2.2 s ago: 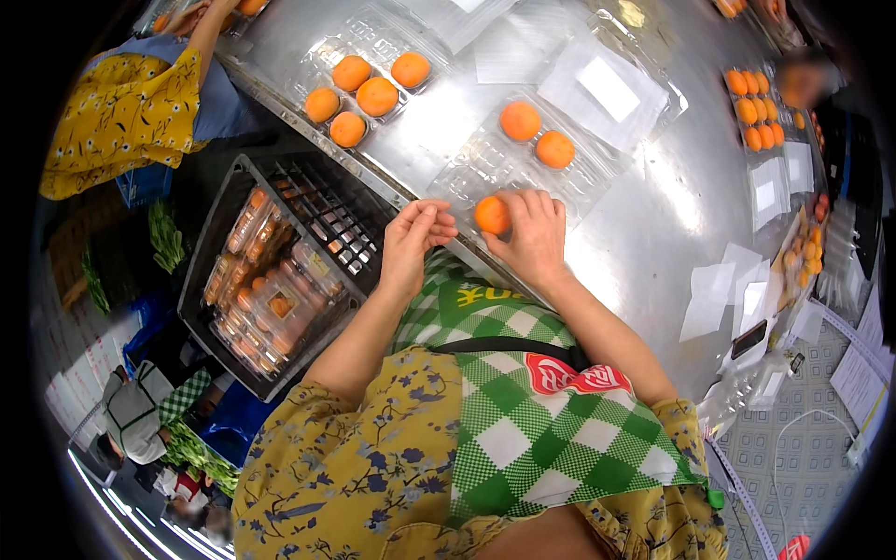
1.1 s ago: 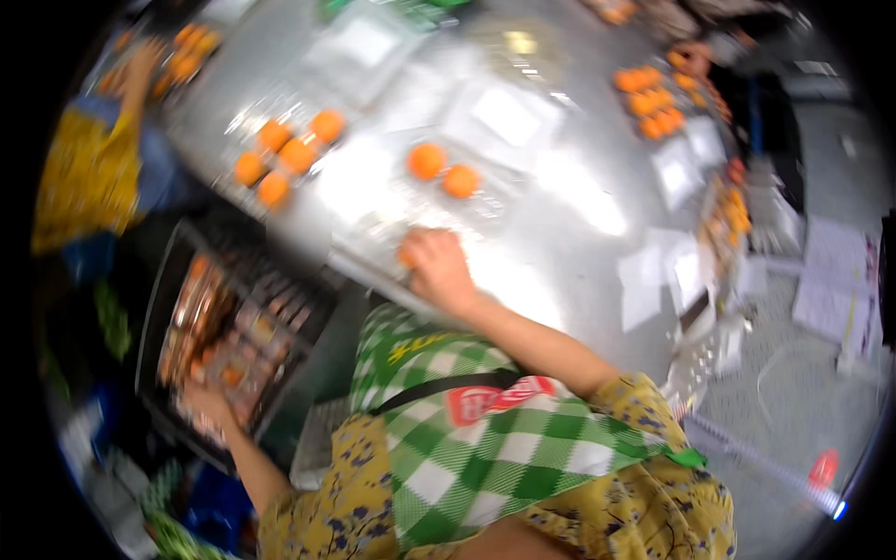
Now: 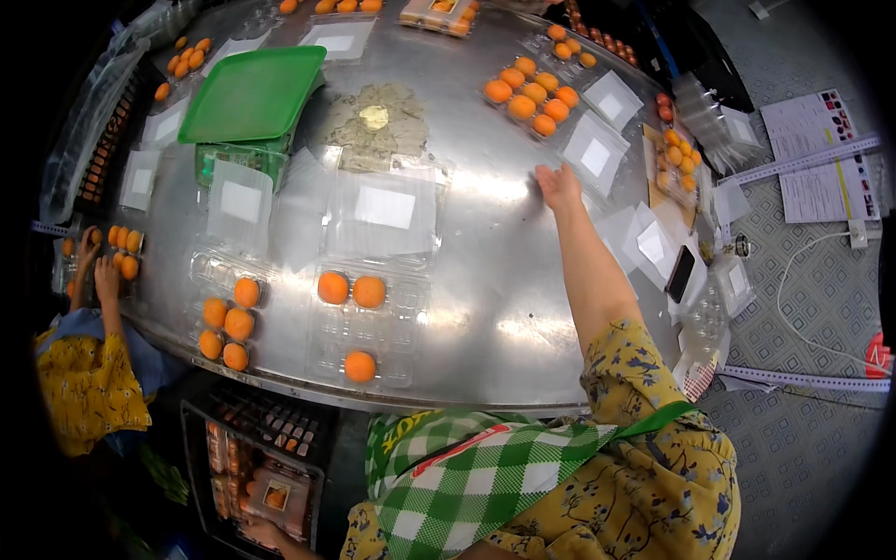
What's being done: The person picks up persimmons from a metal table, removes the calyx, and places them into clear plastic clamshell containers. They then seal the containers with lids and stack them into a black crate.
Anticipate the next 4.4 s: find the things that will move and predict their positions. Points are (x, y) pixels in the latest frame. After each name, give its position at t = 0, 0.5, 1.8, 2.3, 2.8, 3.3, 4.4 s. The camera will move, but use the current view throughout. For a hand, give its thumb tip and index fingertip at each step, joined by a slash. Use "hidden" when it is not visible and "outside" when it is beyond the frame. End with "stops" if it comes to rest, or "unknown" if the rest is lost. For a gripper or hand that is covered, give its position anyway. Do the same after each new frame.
open clear clamshell of persimmons: (557, 119) (584, 110) (513, 285) (518, 295) stops
orange persimmon with green calyx: (566, 97) hidden (485, 275) (497, 281) stops
yellow-orange persimmon with green calyx: (533, 92) hidden (504, 323) (518, 326) stops
orange persimmon with green calyx: (556, 109) hidden (516, 290) (520, 291) stops
sealed labelled clamshell of persimmons: (276, 497) (253, 478) hidden hidden hidden hidden hidden
left hand: (242, 510)/(244, 520) (255, 520)/(255, 527) (260, 442)/(248, 438) (405, 356)/(395, 328) (466, 340)/(453, 298) (472, 346)/(456, 305) (479, 347)/(464, 305)
right hand: (566, 162)/(556, 168) (593, 148)/(585, 137) (570, 268)/(569, 273) (502, 296)/(507, 268) (533, 312)/(542, 288) (519, 345)/(523, 319) (489, 292)/(496, 267)

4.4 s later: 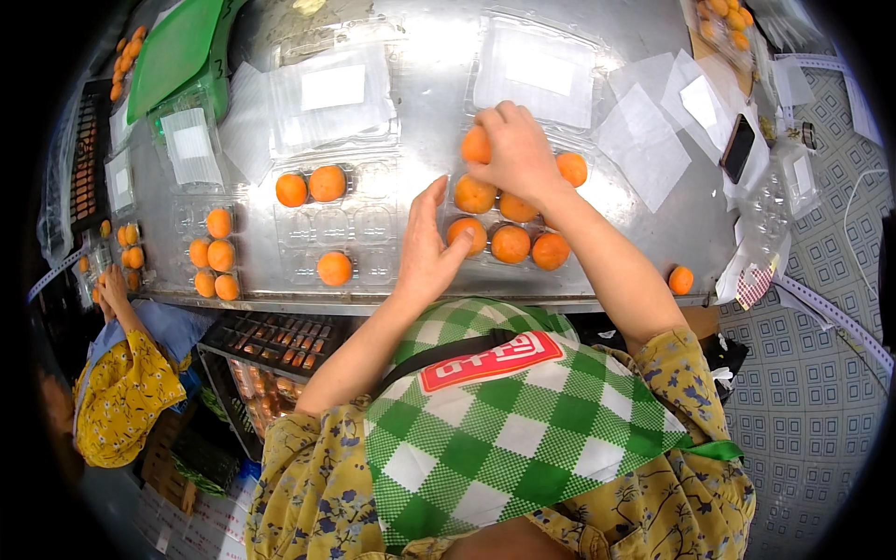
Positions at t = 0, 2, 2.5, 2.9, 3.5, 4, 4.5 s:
orange persimmon with green calyx: (480, 146) (605, 199) (598, 220) (594, 231) (542, 219) (519, 202) (520, 202)
yellow-orange persimmon with green calyx: (518, 203) (524, 202) (519, 196) (516, 195) (474, 240) (473, 273) (507, 260)
left hand: (467, 229)/(442, 177) (512, 230)/(527, 203) (508, 208)/(528, 197) (510, 205)/(524, 193) (467, 260)/(470, 212) (453, 290)/(470, 235) (499, 298)/(499, 219)
right hand: (479, 157)/(484, 125) (632, 190)/(595, 181) (620, 218)/(581, 203) (589, 257)/(597, 201) (537, 244)/(551, 195) (529, 215)/(522, 181) (533, 215)/(529, 190)

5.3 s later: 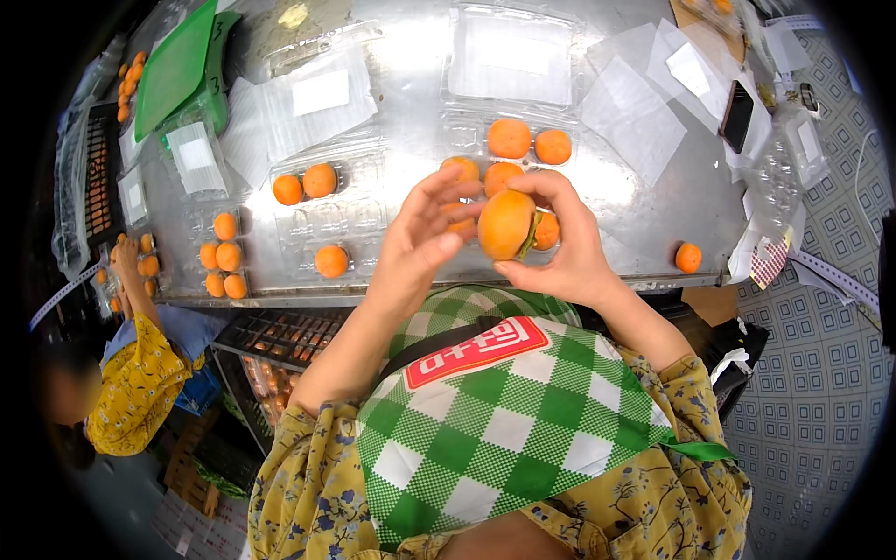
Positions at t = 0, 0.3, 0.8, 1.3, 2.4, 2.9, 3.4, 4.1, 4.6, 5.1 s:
yellow-orange persimmon with green calyx: (508, 225) (501, 232) (497, 222) (502, 228) (510, 236) (507, 235) (446, 245) (354, 201) (358, 176) (356, 177)
left hand: (464, 240)/(461, 170) (472, 229)/(495, 194) (496, 247)/(494, 190) (498, 250)/(498, 200) (505, 249)/(494, 180) (507, 248)/(491, 180) (432, 246)/(435, 196) (306, 279)/(303, 253) (304, 273)/(305, 244) (328, 258)/(330, 229)
right hand: (502, 257)/(511, 189) (511, 251)/(507, 204) (518, 252)/(517, 182) (508, 239)/(510, 190) (523, 273)/(495, 204) (519, 268)/(493, 200) (469, 274)/(442, 212) (372, 216)/(364, 178) (371, 192)/(369, 158) (487, 149)/(488, 109)

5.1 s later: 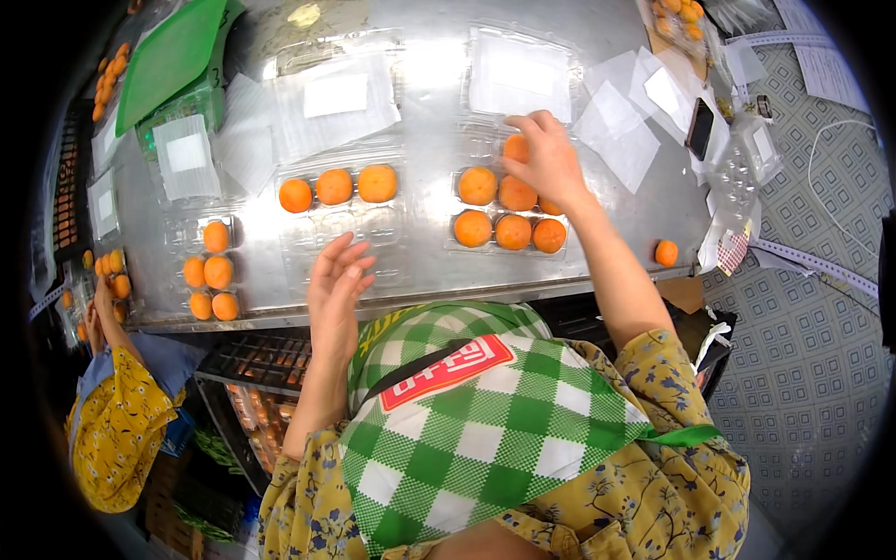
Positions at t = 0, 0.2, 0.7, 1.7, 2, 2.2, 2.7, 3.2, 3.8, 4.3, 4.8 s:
orange persimmon with green calyx: (521, 150) (519, 150) (532, 151) (504, 199) (511, 210) (516, 213) (516, 207) (526, 208) (520, 213) (518, 219) (513, 225)
left hand: (355, 264)/(349, 236) (383, 258)/(380, 229) (454, 237)/(440, 196) (518, 223)/(497, 168) (488, 184)/(508, 191) (504, 197)/(510, 195) (525, 234)/(499, 177) (509, 213)/(494, 172) (518, 228)/(493, 172) stops
right hand: (502, 160)/(505, 123) (524, 163)/(520, 131) (543, 148)/(527, 133) (539, 169)/(504, 171) (539, 239)/(513, 166) (537, 245)/(508, 173) (542, 243)/(519, 175) (542, 236)/(519, 176) (538, 228)/(514, 183) (534, 230)/(512, 191) (533, 237)/(509, 192)

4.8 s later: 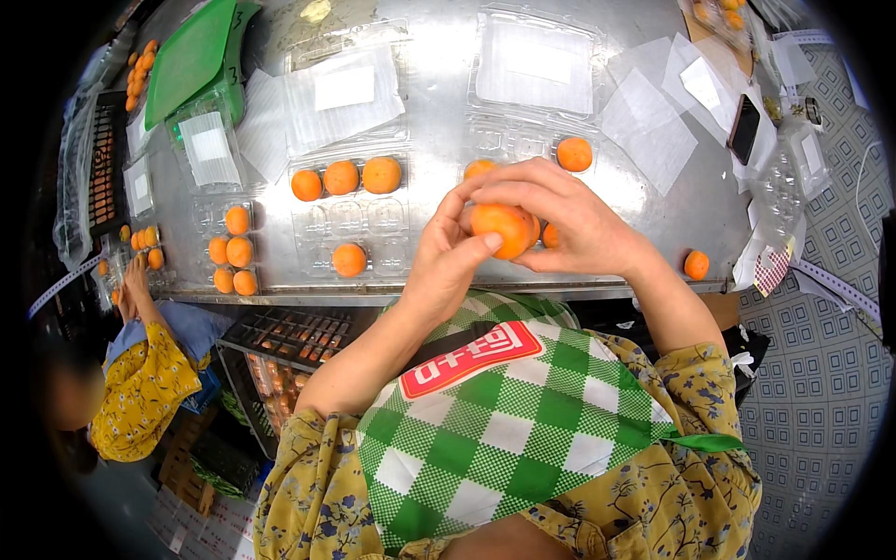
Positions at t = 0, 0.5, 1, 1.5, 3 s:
orange persimmon with green calyx: (501, 228) (534, 184) (528, 199) (513, 217) (519, 220)
left hand: (497, 234)/(488, 174) (489, 233)/(473, 168) (503, 248)/(479, 168) (512, 254)/(511, 175) (511, 261)/(493, 177)
right hand: (522, 242)/(486, 195) (536, 214)/(530, 145) (557, 160)/(501, 187) (533, 165)/(488, 211) (545, 172)/(496, 225)

